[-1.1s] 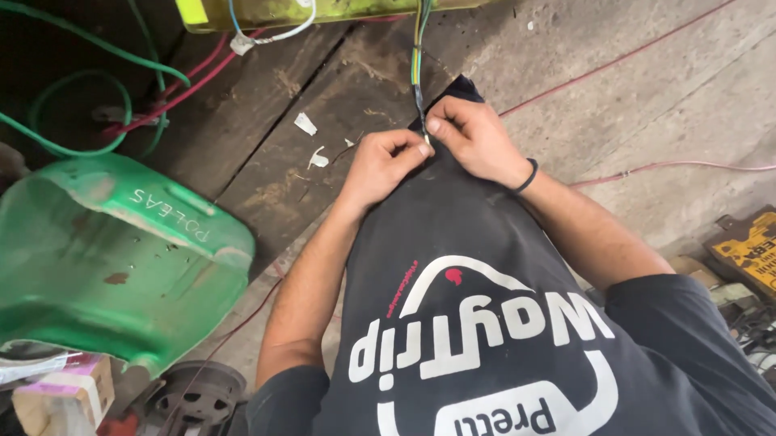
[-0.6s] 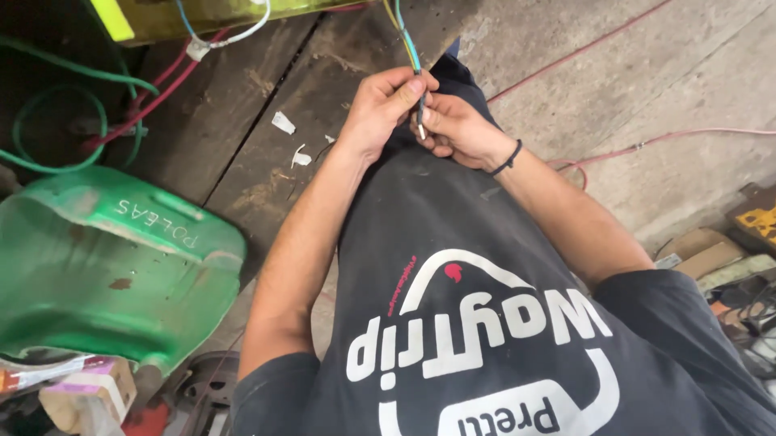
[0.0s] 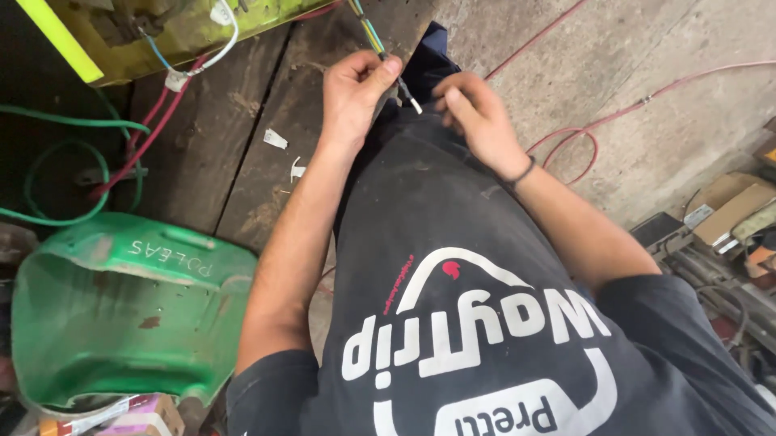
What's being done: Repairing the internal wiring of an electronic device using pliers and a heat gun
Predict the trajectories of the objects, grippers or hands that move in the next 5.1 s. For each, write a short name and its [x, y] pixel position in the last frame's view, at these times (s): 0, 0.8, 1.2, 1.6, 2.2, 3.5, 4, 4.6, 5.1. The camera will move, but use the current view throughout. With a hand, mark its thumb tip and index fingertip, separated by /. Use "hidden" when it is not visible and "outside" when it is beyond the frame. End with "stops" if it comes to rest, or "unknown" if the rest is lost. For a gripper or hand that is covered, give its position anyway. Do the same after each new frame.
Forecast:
multicolored wire bundle with white tip: [383, 56] [386, 52] [402, 58] [384, 51] [384, 61] [380, 58] [391, 63] [377, 55] [362, 55]
black electrical tape: [395, 94] [423, 66] [409, 109] [400, 91] [428, 67] [422, 71] [407, 104] [387, 98] [373, 86]
left hand: [399, 61]/[383, 85] [402, 62]/[408, 64] [412, 66]/[423, 68] [398, 57]/[402, 61] [400, 66]/[408, 68] [392, 65]/[399, 65] [396, 67]/[408, 54] [384, 63]/[390, 51] [372, 64]/[375, 64]
right hand: [439, 98]/[436, 97] [433, 66]/[436, 72] [402, 119]/[407, 119] [431, 114]/[437, 77] [435, 52]/[441, 56] [419, 54]/[433, 60] [405, 98]/[410, 97] [439, 120]/[435, 80] [386, 100]/[381, 91]

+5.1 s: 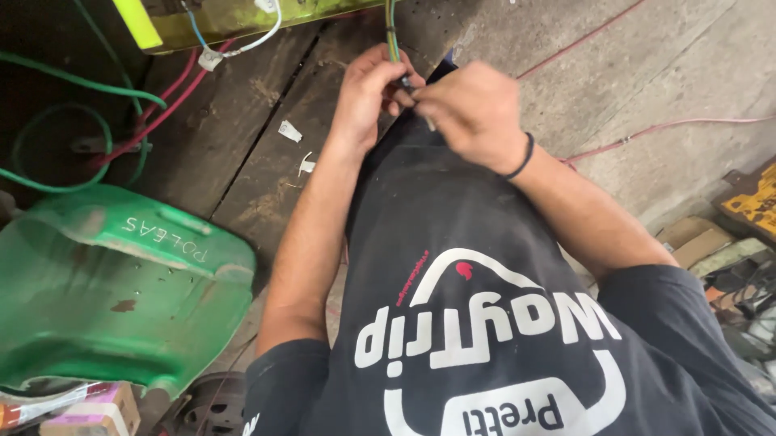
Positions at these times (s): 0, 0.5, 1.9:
multicolored wire bundle with white tip: [395, 59] [431, 61] [414, 63]
black electrical tape: [410, 90] hidden [500, 53]
left hand: [404, 69]/[407, 70] [435, 68]/[443, 57] [422, 73]/[425, 67]
right hand: [421, 104]/[416, 95] [451, 76]/[455, 82] [495, 55]/[499, 60]

